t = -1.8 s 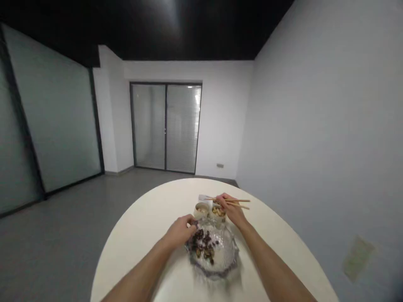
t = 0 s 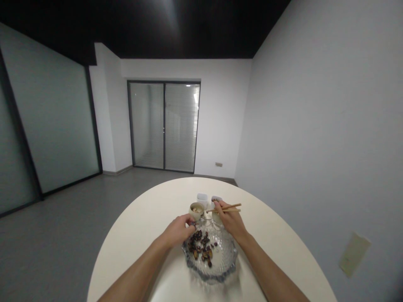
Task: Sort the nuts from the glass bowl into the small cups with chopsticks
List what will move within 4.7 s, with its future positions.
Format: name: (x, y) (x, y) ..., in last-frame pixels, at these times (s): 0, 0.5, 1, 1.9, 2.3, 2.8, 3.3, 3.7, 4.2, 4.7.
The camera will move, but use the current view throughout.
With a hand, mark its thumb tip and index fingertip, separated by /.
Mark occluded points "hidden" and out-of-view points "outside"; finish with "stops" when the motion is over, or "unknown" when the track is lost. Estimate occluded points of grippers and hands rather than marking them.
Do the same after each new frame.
pair of wooden chopsticks: (224, 209) (225, 207) (217, 204) (214, 204) (215, 205) (215, 204) (215, 204) (215, 203) (216, 203) (221, 202)
right hand: (216, 202)/(216, 212) (219, 202)/(215, 202) (210, 199)/(210, 207) (208, 199)/(212, 209) (209, 200)/(211, 209) (208, 201)/(210, 208) (209, 201)/(210, 209) (209, 200)/(210, 209) (210, 197)/(212, 210) (216, 197)/(215, 207)

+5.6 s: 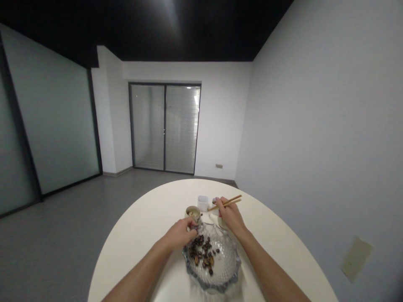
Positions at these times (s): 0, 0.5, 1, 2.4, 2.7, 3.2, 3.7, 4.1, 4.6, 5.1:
pair of wooden chopsticks: (225, 204) (219, 198) (219, 207) (216, 208) (218, 208) (223, 199) (238, 203) (238, 212) (233, 227) (230, 231)
small round cup of yellow-brown nuts: hidden hidden hidden hidden hidden (224, 222) (225, 219) (221, 217) (218, 216) (218, 216)
small dark dried fruit: (208, 211) (203, 200) hidden hidden hidden hidden hidden hidden hidden hidden
small dark dried fruit: (201, 215) (201, 215) (201, 215) (202, 215) (203, 214) (204, 198) hidden hidden hidden hidden
right hand: (218, 199)/(216, 209) (211, 193)/(214, 204) (212, 201)/(215, 212) (208, 205)/(212, 216) (210, 203)/(214, 215) (214, 193)/(215, 203) (233, 193)/(226, 201) (232, 200)/(224, 208) (221, 220)/(221, 235) (215, 229)/(218, 242)

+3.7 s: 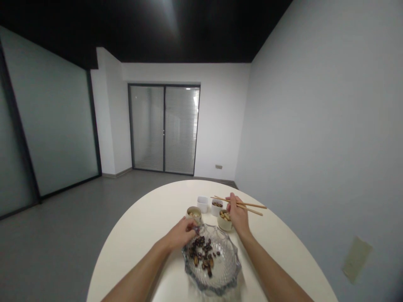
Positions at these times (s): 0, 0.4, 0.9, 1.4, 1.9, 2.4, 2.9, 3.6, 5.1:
pair of wooden chopsticks: (238, 204) (238, 213) (233, 228) (230, 232) (230, 231) (235, 226) (232, 198) (222, 199) (229, 228)
small dark dried fruit: hidden hidden hidden hidden hidden (203, 230) (205, 199) (203, 202) hidden
right hand: (232, 193)/(226, 202) (232, 201)/(224, 209) (221, 221)/(221, 236) (215, 230)/(218, 244) (217, 227)/(218, 240) (221, 220)/(218, 231) (221, 191)/(217, 199) (213, 194)/(210, 201) (216, 223)/(216, 236)

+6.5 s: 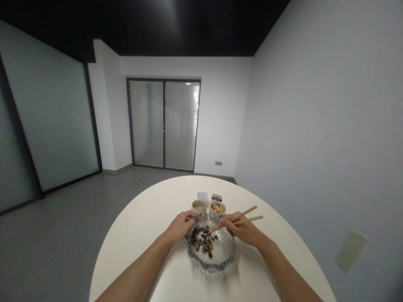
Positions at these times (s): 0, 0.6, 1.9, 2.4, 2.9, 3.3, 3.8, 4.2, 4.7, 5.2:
pair of wooden chopsticks: (234, 221) (234, 218) (224, 195) (235, 214) (237, 219) (237, 218) (239, 217) (245, 208) (230, 190) (223, 195)
small dark dried fruit: hidden (210, 229) (203, 196) hidden hidden hidden hidden hidden hidden hidden
small dark dried fruit: hidden hidden hidden hidden hidden hidden (213, 229) (214, 214) (204, 191) (203, 197)
right hand: (220, 219)/(220, 231) (223, 215)/(220, 226) (215, 189)/(211, 196) (224, 204)/(218, 218) (226, 211)/(223, 226) (227, 211)/(223, 226) (228, 210)/(225, 224) (234, 199)/(228, 212) (221, 182)/(216, 191) (217, 188)/(212, 197)

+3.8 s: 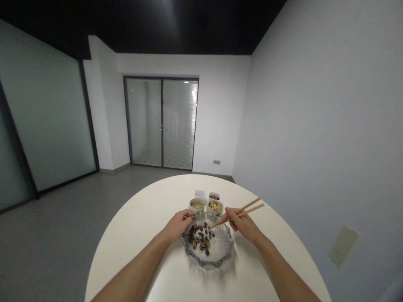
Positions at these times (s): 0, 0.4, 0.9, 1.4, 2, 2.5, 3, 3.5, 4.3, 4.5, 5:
pair of wooden chopsticks: (236, 215) (242, 206) (227, 189) (221, 194) (222, 196) (222, 200) (224, 202) (229, 202) (229, 224) (228, 226) (226, 227)
small dark dried fruit: (210, 227) (212, 213) (202, 189) (201, 196) (201, 195) (202, 196) hidden hidden hidden hidden hidden
right hand: (226, 208)/(223, 222) (231, 197)/(225, 210) (219, 181)/(213, 190) (214, 187)/(210, 196) (215, 190)/(210, 197) (213, 195)/(210, 199) (215, 198)/(212, 200) (219, 194)/(213, 200) (221, 215)/(217, 237) (220, 215)/(216, 236) (218, 216)/(213, 235)

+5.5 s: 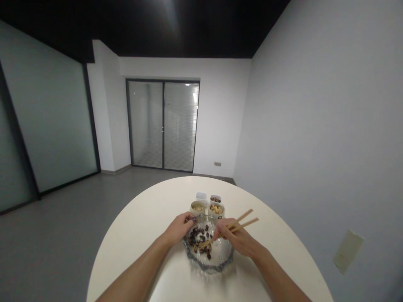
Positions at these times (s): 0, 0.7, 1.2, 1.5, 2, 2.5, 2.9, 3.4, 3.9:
pair of wooden chopsticks: (228, 231) (243, 220) (245, 209) (239, 211) (238, 219) (224, 227) (224, 228) (226, 229) (239, 217)
brown almond: (201, 247) (208, 225) (217, 196) hidden hidden hidden hidden hidden hidden
tan nut: hidden hidden hidden hidden hidden (196, 248) (196, 248) (196, 248) (207, 225)
right hand: (217, 223)/(213, 241) (232, 211)/(226, 226) (238, 198)/(230, 204) (229, 203)/(223, 206) (229, 210)/(219, 228) (216, 218)/(208, 233) (216, 220)/(209, 236) (218, 220)/(212, 235) (230, 207)/(222, 220)

